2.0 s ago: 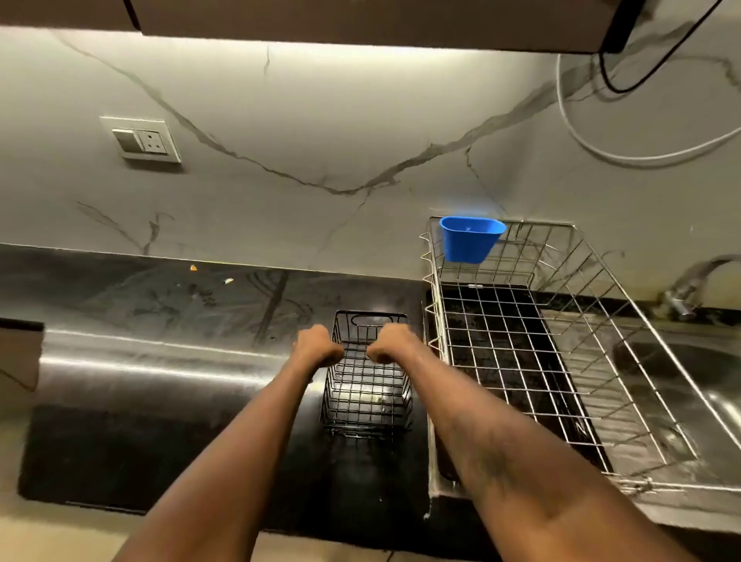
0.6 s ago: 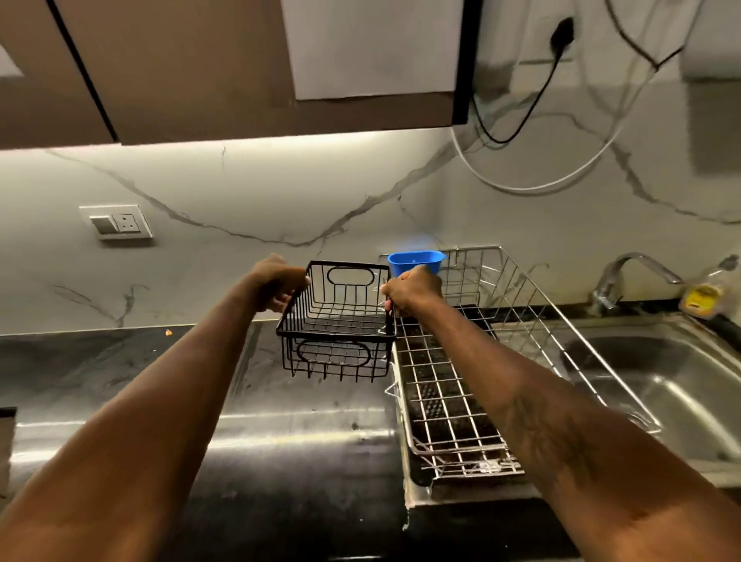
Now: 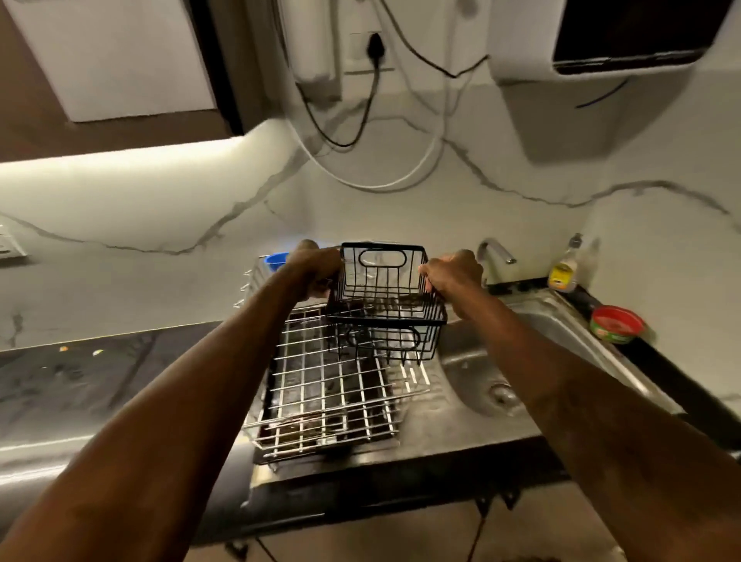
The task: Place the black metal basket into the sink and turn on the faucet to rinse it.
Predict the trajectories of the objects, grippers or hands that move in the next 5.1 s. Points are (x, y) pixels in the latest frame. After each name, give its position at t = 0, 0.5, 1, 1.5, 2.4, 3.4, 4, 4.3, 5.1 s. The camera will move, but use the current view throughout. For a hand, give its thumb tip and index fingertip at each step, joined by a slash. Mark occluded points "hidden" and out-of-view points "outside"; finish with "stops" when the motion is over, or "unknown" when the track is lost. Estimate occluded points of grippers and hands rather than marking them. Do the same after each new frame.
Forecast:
black wire basket: (386, 304) (505, 313) (519, 344) (510, 371) (510, 372) (508, 373) (509, 387) stops
left hand: (339, 271)/(335, 268) (463, 281)/(457, 281) (482, 326)/(478, 330) (480, 363)/(480, 366) (496, 277)/(490, 295) (483, 356)/(467, 353) (486, 381)/(473, 367) (488, 378)/(477, 364) (494, 378)/(474, 364)
right hand: (427, 268)/(429, 273) (537, 280)/(539, 291) (548, 330)/(547, 328) (534, 362)/(529, 360) (525, 348)/(521, 349) (514, 344)/(509, 343) (486, 344)/(484, 346) (480, 347)/(474, 347) (506, 342)/(503, 337)

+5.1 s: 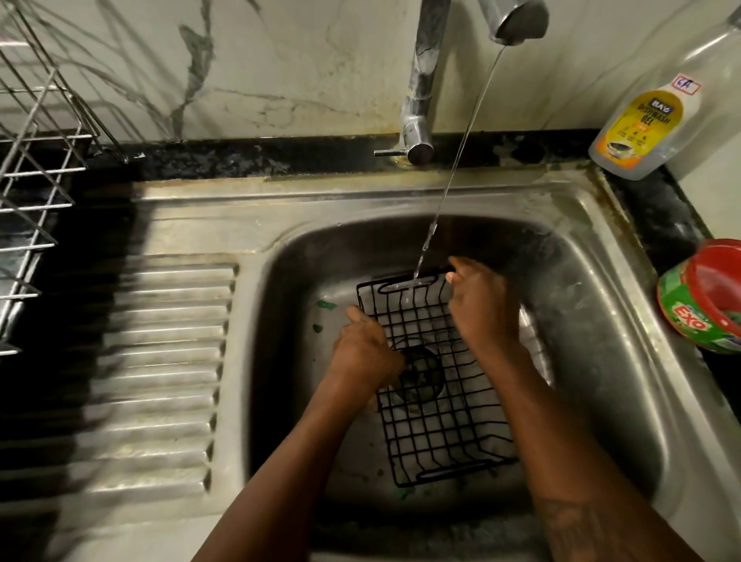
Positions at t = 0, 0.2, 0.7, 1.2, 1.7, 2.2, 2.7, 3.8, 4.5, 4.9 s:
black wire basket: (435, 378) (429, 369) (450, 374) (459, 335) (459, 331) (445, 332) (453, 328) (443, 335) (426, 336) (428, 336)
left hand: (398, 362)/(371, 318) (381, 328)/(341, 305) (379, 307)/(376, 296) (375, 310)/(365, 290) (374, 311)/(362, 289) (365, 319)/(350, 293) (372, 326)/(353, 298) (359, 327)/(343, 300) (342, 324)/(332, 314) (335, 316)/(311, 307)
right hand: (451, 276)/(451, 262) (441, 270)/(438, 269) (418, 287)/(410, 280) (396, 280)/(382, 274) (384, 280)/(368, 270) (428, 287)/(448, 310) (449, 287)/(434, 292) (507, 244)/(475, 264) (492, 255)/(464, 277) (380, 275)/(384, 289)

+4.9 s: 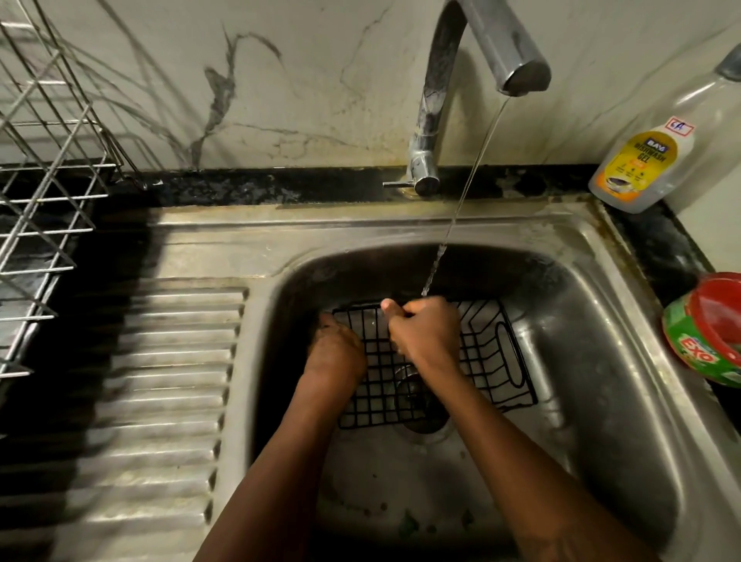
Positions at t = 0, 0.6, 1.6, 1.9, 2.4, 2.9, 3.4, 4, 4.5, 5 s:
black wire basket: (433, 363) (451, 364) (409, 377) (412, 388) (412, 417) (438, 407) (439, 402) (440, 405) (448, 409) (452, 398)
left hand: (340, 340)/(317, 332) (362, 344)/(343, 310) (377, 323)/(377, 324) (396, 318)/(379, 325) (386, 324)/(383, 333) (375, 324)/(381, 335) (378, 326)/(373, 332) (379, 323)/(382, 332) (391, 324)/(393, 335) (379, 322)/(384, 333)
right hand: (386, 301)/(389, 314) (386, 312)/(373, 307) (423, 299)/(424, 286) (428, 291)/(430, 276) (410, 313)/(401, 302) (415, 316)/(394, 292) (423, 301)/(426, 286) (400, 316)/(388, 307) (394, 316)/(384, 315) (407, 341)/(406, 323)

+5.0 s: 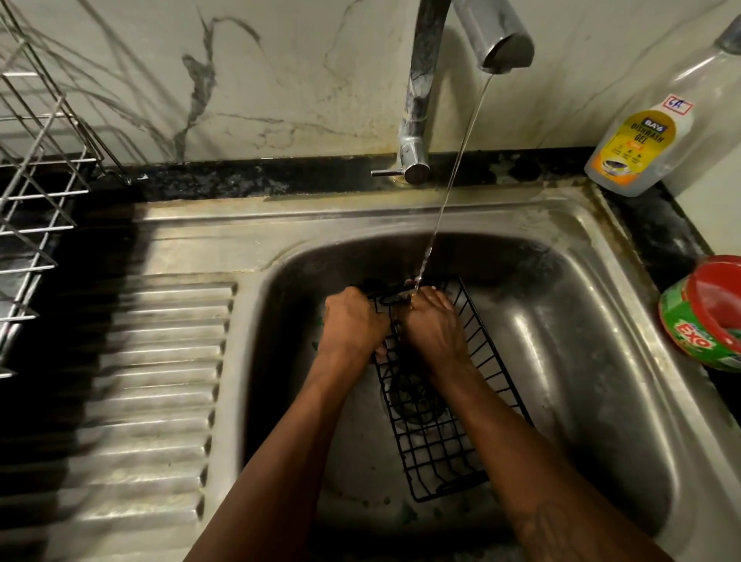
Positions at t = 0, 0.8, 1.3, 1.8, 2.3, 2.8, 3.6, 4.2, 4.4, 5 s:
black wire basket: (447, 388) (453, 384) (441, 388) (437, 395) (433, 350) (443, 352) (432, 345) (450, 337) (449, 329) (454, 333)
left hand: (372, 314)/(377, 325) (376, 310)/(373, 325) (362, 313)/(353, 323) (380, 293)/(360, 307) (354, 315)/(353, 324) (357, 313)/(361, 328) (348, 307)/(354, 322) (362, 280)/(368, 318) (350, 274)/(366, 306) (354, 281)/(356, 309)
right hand: (402, 332)/(401, 314) (398, 296)/(384, 289) (400, 311)/(395, 304) (400, 305)/(390, 280) (452, 291)/(437, 289) (430, 303)/(415, 294) (454, 290)/(439, 281) (416, 272)/(420, 276) (413, 300)/(402, 309) (396, 309)/(385, 309)

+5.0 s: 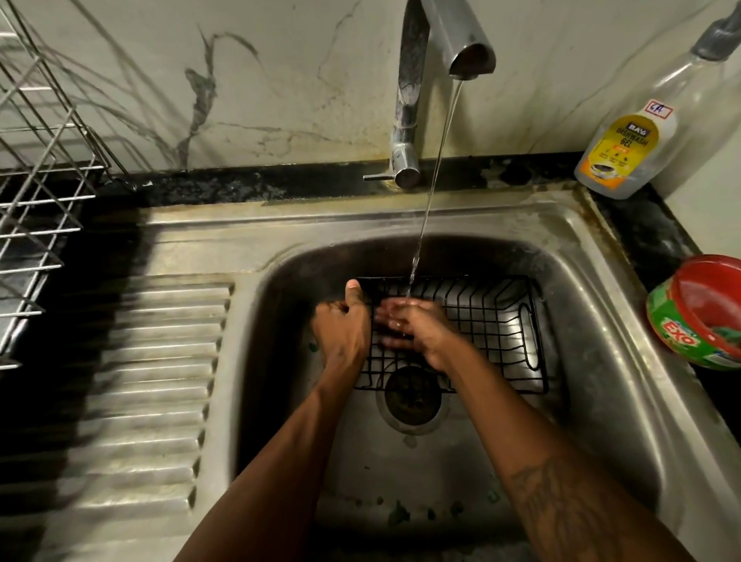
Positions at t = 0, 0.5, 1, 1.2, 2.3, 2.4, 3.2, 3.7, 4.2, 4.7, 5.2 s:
black wire basket: (447, 335) (422, 331) (420, 334) (416, 334) (393, 325) (390, 324) (424, 333) (439, 332) (441, 332) (436, 333) (441, 328)
left hand: (348, 283)/(351, 310) (321, 280)/(329, 309) (318, 287)/(317, 307) (314, 286)/(313, 306) (301, 258)/(312, 313) (300, 259)/(313, 315) (322, 280)/(333, 308) (337, 279)/(349, 308) (334, 283)/(354, 317) (336, 286)/(351, 310) (334, 290)/(342, 282)
right hand: (391, 311)/(381, 312) (400, 331)/(395, 335) (375, 332)/(424, 293) (374, 318)/(388, 305) (401, 336)/(385, 343) (415, 296)/(396, 299) (369, 343)/(362, 350) (379, 304)/(370, 305) (393, 313)/(380, 312) (388, 323)/(390, 331) (381, 285)/(407, 310)

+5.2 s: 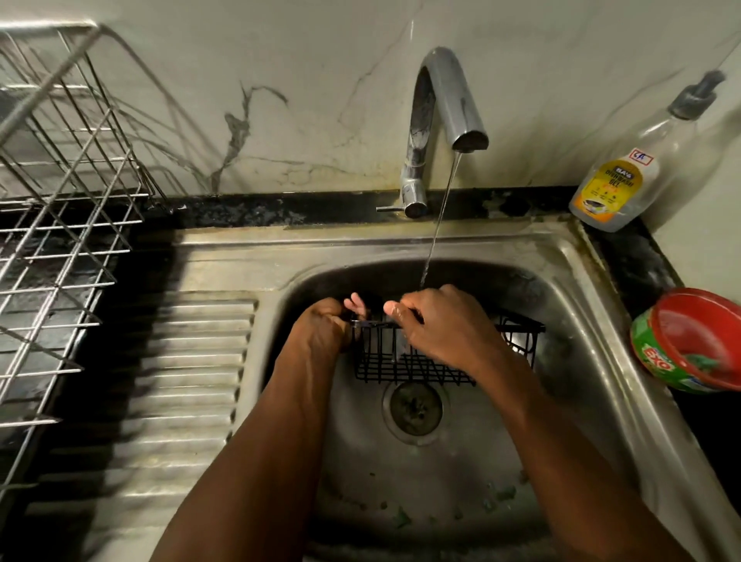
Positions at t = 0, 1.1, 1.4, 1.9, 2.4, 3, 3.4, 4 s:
black wire basket: (442, 345) (442, 327) (439, 322) (439, 330) (435, 328) (410, 324) (422, 305) (430, 305)
left hand: (346, 306)/(353, 300) (358, 276)/(364, 286) (351, 271)/(366, 290) (355, 274)/(370, 284) (354, 287)/(365, 298) (399, 253)/(403, 303) (370, 269)/(379, 295) (365, 231)/(386, 268)
right hand: (389, 306)/(412, 329) (438, 269)/(457, 314) (358, 284)/(368, 304) (373, 285)/(380, 299) (358, 286)/(371, 307) (413, 239)/(425, 267) (390, 219)/(386, 239) (385, 236)/(385, 256)

